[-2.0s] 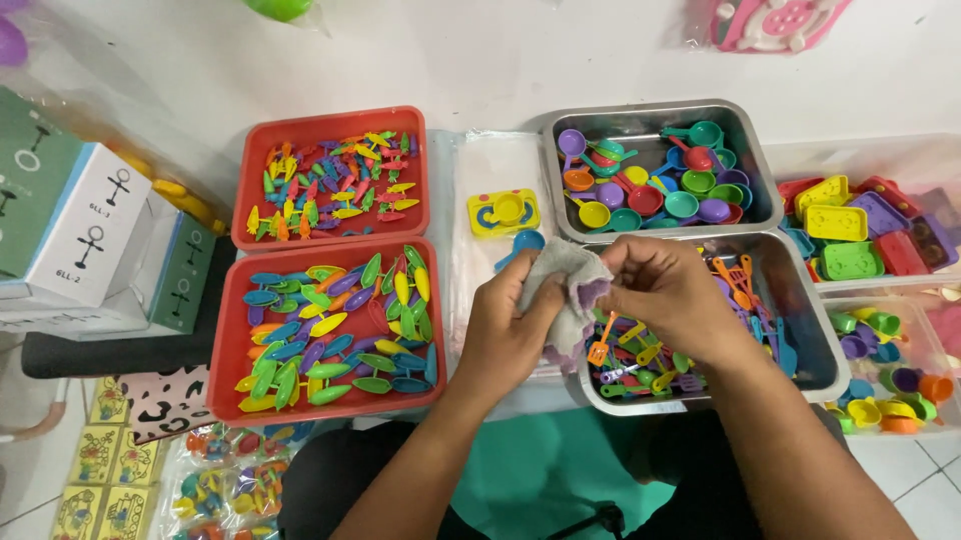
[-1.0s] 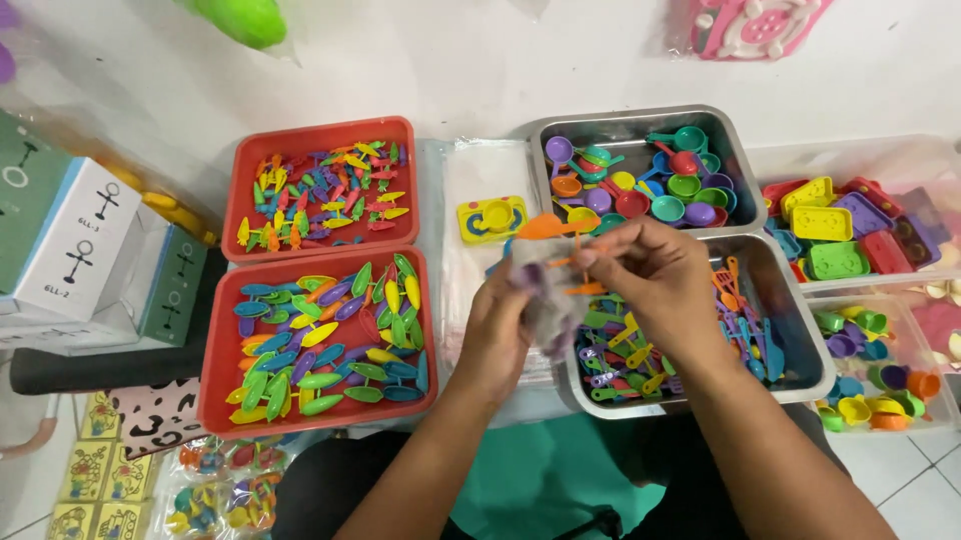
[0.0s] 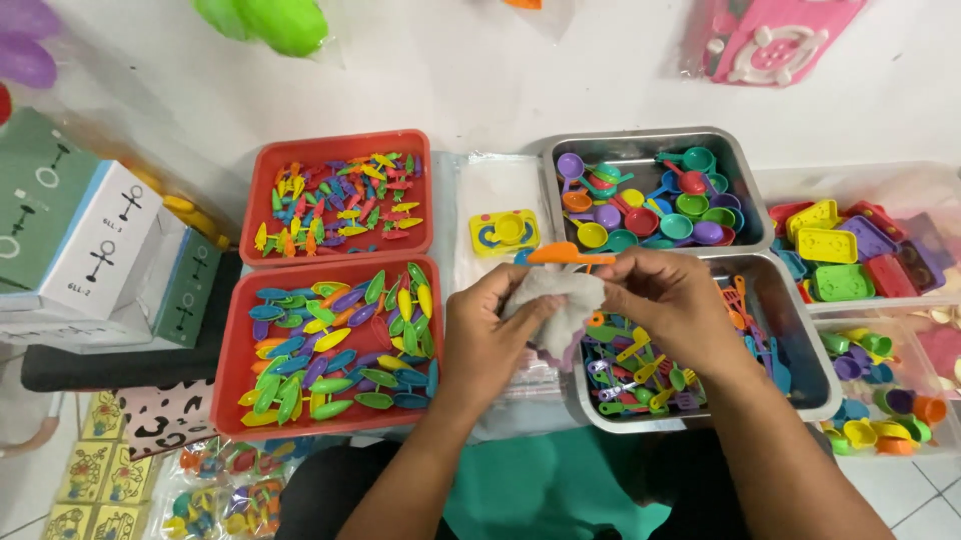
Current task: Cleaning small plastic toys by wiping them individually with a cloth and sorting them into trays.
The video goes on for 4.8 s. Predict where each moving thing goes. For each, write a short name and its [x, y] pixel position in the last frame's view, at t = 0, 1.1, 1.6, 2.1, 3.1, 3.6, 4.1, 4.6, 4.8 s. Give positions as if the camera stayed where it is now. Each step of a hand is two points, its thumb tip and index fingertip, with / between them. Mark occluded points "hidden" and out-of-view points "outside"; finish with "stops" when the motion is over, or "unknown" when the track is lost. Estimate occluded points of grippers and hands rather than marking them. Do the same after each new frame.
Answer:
gray and purple cloth: [556, 309] [552, 300] [565, 300] [565, 325] [404, 263] [554, 314] [670, 230] [645, 241] [652, 237]
orange toy cutlery set: [574, 261] [586, 254] [596, 249] [610, 284] [479, 285] stops
left hand: [552, 299]/[551, 288] [554, 291]/[549, 302] [566, 288]/[568, 286] [572, 315]/[561, 310] [411, 274]/[397, 234] [533, 346]/[510, 325] [341, 248]/[335, 208] [341, 195]/[335, 185] [328, 192]/[325, 183]
right hand: [595, 298]/[597, 288] [595, 309]/[596, 287] [572, 305]/[583, 278] [588, 296]/[581, 278] [522, 296]/[531, 255] [598, 295]/[578, 281] [713, 202]/[683, 189] [678, 215]/[659, 199] [692, 207]/[666, 199]

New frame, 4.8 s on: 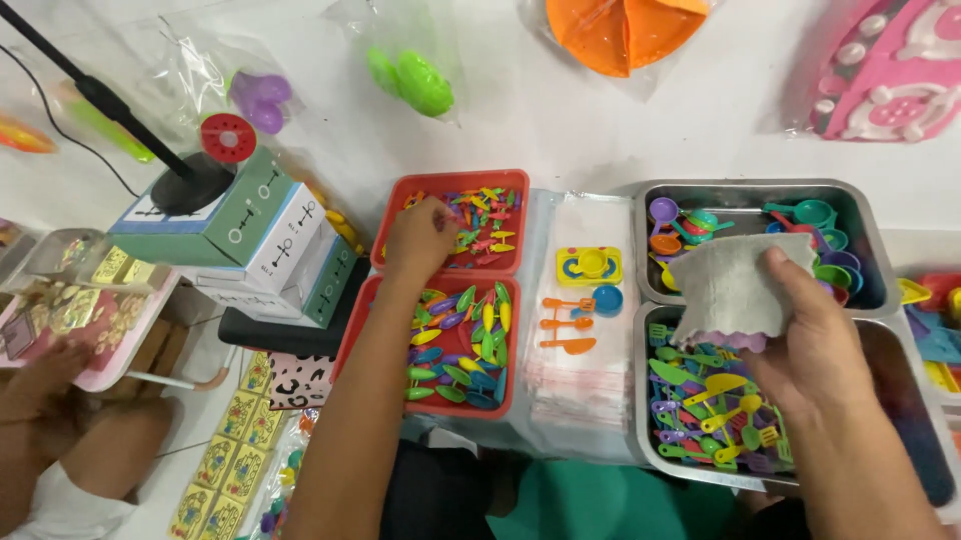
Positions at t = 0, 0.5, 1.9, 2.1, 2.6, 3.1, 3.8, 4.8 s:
gray and purple cloth: [736, 289] [612, 295] [635, 348] [634, 344] [650, 338] [644, 333] [685, 299] [656, 338]
small red toy vegetable pair: hidden hidden hidden hidden hidden hidden [593, 292] [624, 326]
left hand: [449, 229]/[448, 222] [610, 306]/[601, 286] [619, 332]/[614, 304] [617, 331]/[613, 300] [628, 332]/[618, 300] [626, 334]/[618, 297] [605, 306]/[596, 286] [638, 327]/[640, 302]
right hand: [777, 263]/[754, 254] [688, 300]/[636, 290] [644, 326]/[651, 347] [647, 322]/[637, 332] [657, 319]/[647, 332] [648, 320]/[639, 324] [715, 293]/[701, 283] [659, 325]/[639, 320]

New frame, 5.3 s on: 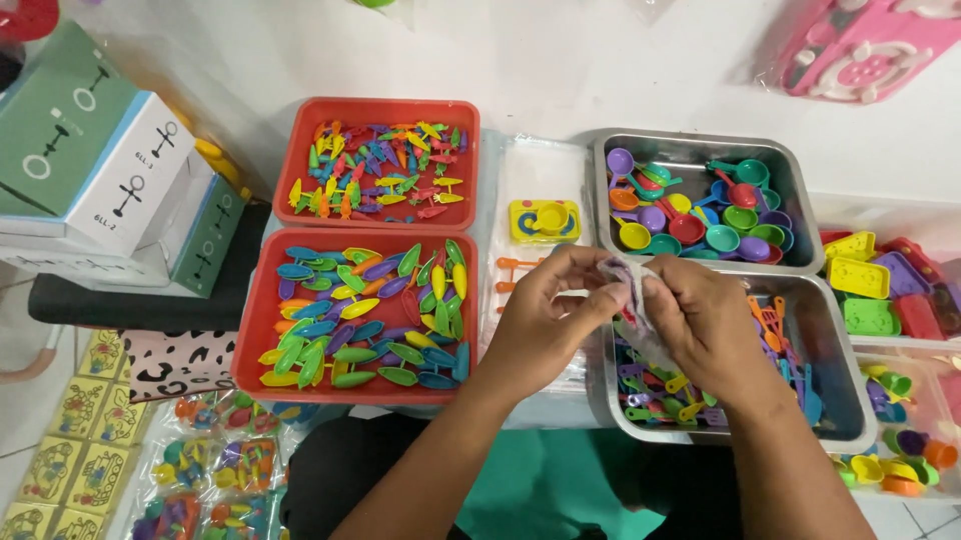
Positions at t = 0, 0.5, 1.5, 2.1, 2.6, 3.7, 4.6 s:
gray and purple cloth: [637, 305] [640, 297] [674, 290] [686, 261] [681, 260] [692, 241] [619, 273]
small red toy vegetable pair: [628, 315] [638, 316] [654, 315] [546, 301] [546, 301] [546, 301] hidden
green toy vegetable pair: hidden hidden hidden hidden hidden [427, 236] [610, 287]
left hand: [625, 296]/[620, 266] [628, 299]/[624, 267] [631, 310]/[630, 238] [537, 263]/[536, 217] [358, 311]/[364, 284] [438, 261]/[431, 242] [625, 299]/[623, 276]
right hand: [653, 283]/[631, 293] [647, 276]/[639, 282] [674, 276]/[666, 256] [705, 262]/[715, 211] [747, 220]/[709, 217] [761, 232]/[723, 220] [645, 289]/[631, 262]

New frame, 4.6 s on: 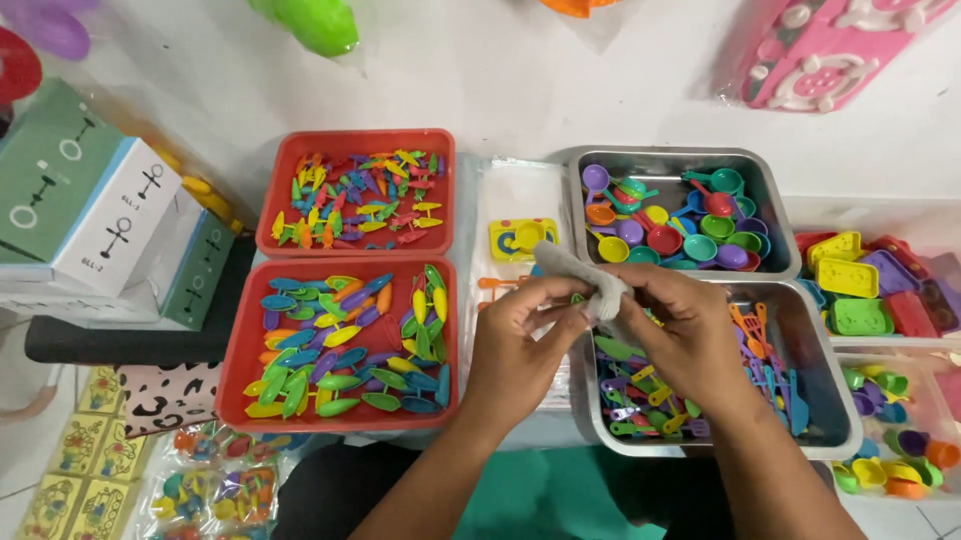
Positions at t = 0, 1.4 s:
gray and purple cloth: [589, 285] [593, 319]
green toy vegetable pair: [578, 300] [588, 342]
left hand: [592, 312]/[591, 288] [585, 323]/[574, 278]
right hand: [615, 299]/[599, 274] [602, 327]/[584, 310]

